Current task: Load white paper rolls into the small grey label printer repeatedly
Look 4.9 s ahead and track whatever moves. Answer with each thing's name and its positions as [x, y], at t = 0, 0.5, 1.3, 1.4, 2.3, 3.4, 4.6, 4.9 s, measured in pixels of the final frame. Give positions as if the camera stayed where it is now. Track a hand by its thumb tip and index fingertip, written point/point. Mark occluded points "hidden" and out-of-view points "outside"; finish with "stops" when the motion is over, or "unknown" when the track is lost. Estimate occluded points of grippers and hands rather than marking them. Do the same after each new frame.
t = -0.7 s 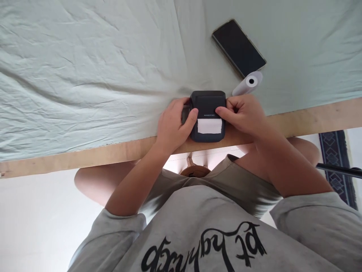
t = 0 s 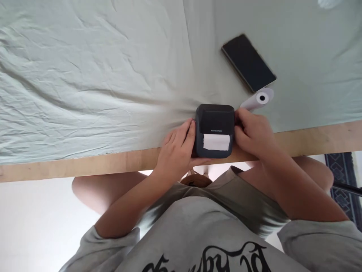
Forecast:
white paper roll with wide black core: [216, 141] [215, 141] [211, 130] [214, 130] [303, 107] [300, 102] stops
white paper roll with narrow core: [257, 100] [257, 100] [257, 100] [257, 100] [257, 100] [257, 100] [249, 107] [248, 108]
right hand: [234, 129]/[233, 127] [239, 127]/[239, 125] [220, 117]/[222, 118] [214, 124]/[215, 122] [298, 109]/[300, 95] unknown

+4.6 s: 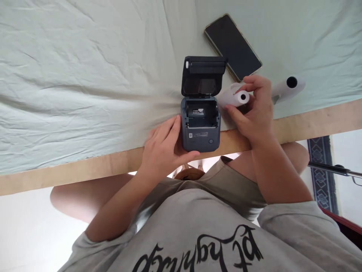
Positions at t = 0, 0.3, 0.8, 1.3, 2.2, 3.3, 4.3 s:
white paper roll with narrow core: [235, 97] [233, 99] [235, 97] [229, 97] hidden [179, 139] [194, 136]
left hand: [200, 153]/[181, 117] [200, 153]/[181, 116] [200, 153]/[182, 117] [200, 153]/[181, 117] [200, 154]/[182, 118] [197, 139]/[178, 103] [198, 140]/[184, 100]
right hand: [224, 109]/[238, 84] [227, 111]/[231, 90] [229, 107]/[235, 86] unknown

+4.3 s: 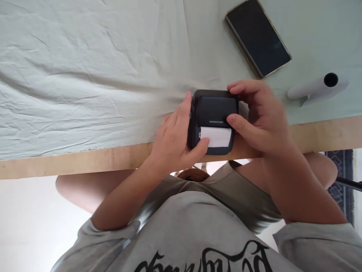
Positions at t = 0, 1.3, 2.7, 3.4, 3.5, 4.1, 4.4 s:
white paper roll with wide black core: [318, 88] [318, 88] [318, 88] [318, 88] [318, 88] [315, 88] [335, 79]
white paper roll with narrow core: [215, 137] [214, 136] [215, 120] [285, 81] [269, 92] [264, 90] [264, 90]
left hand: [208, 141]/[197, 95] [212, 158]/[196, 105] [202, 146]/[193, 112] [193, 148]/[195, 110] stops
right hand: [227, 117]/[228, 94] [230, 124]/[229, 90] [220, 113]/[213, 106] [258, 91]/[266, 84] [245, 98]/[255, 94] [297, 89]/[327, 59] [302, 83]/[350, 48]

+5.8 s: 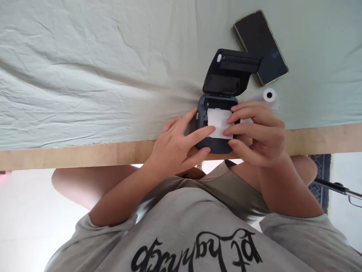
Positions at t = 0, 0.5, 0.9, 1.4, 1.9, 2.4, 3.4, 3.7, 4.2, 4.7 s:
white paper roll with wide black core: [219, 122] [221, 125] [222, 135] [224, 136] [223, 137] [221, 137] [270, 117] [336, 100] [312, 111] [312, 111]
white paper roll with narrow core: [266, 98] [266, 98] [266, 98] [266, 98] [266, 98] [266, 98] [266, 98] [266, 98] [266, 98] [256, 105]
left hand: [206, 147]/[212, 128] [205, 146]/[209, 134] [207, 147]/[212, 122] [208, 148]/[210, 120] [214, 155]/[199, 110] [213, 156]/[200, 109] [211, 150]/[198, 112] stops
right hand: [226, 137]/[226, 136] [257, 97]/[278, 58] [229, 114]/[250, 132] [225, 118]/[251, 129] [242, 116]/[248, 133] [224, 127]/[244, 131] [265, 100]/[282, 71] [313, 92]/[319, 93] [308, 105]/[348, 91] [248, 110]/[264, 84]

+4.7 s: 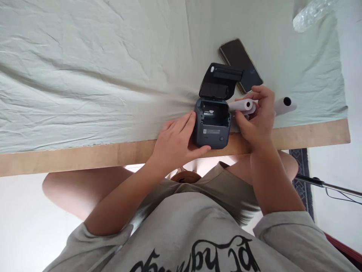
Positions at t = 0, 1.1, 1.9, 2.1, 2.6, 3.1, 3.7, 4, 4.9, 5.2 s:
white paper roll with narrow core: [242, 106] [212, 113] [214, 128] [216, 132] [215, 134] [217, 133] [216, 133] [216, 131] [217, 120] [216, 120]
left hand: [207, 146]/[194, 113] [208, 146]/[195, 114] [206, 141]/[195, 115] [206, 141]/[196, 116] [209, 147]/[207, 117] [209, 151]/[195, 114] stops
right hand: [236, 111]/[246, 90] [216, 111]/[213, 115] [234, 102]/[245, 66] [249, 116]/[253, 95] [219, 121]/[217, 98] [226, 121]/[231, 101] [223, 125]/[231, 99] [222, 125]/[229, 100] [219, 113]/[221, 107] [218, 118]/[209, 106]

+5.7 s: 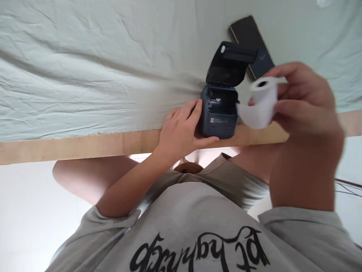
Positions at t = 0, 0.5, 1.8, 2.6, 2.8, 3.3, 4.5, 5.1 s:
white paper roll with wide black core: [298, 90] [298, 90] [300, 92] [230, 91] [224, 95] [220, 116] [215, 111] [225, 114]
white paper roll with narrow core: [261, 100] [269, 96] [258, 91] [258, 91] [258, 91] [258, 91] [258, 91] hidden
left hand: [215, 137]/[203, 101] [215, 137]/[202, 102] [215, 137]/[199, 102] [215, 141]/[198, 104] [214, 141]/[198, 104] [219, 132]/[213, 103] [213, 121]/[202, 96] [214, 125]/[202, 95]
right hand: [247, 107]/[245, 84] [248, 99]/[261, 94] [279, 99]/[316, 77] [231, 105]/[225, 87] [228, 104]/[221, 95] [231, 116]/[224, 117] [222, 119]/[228, 125] [240, 86]/[243, 42]

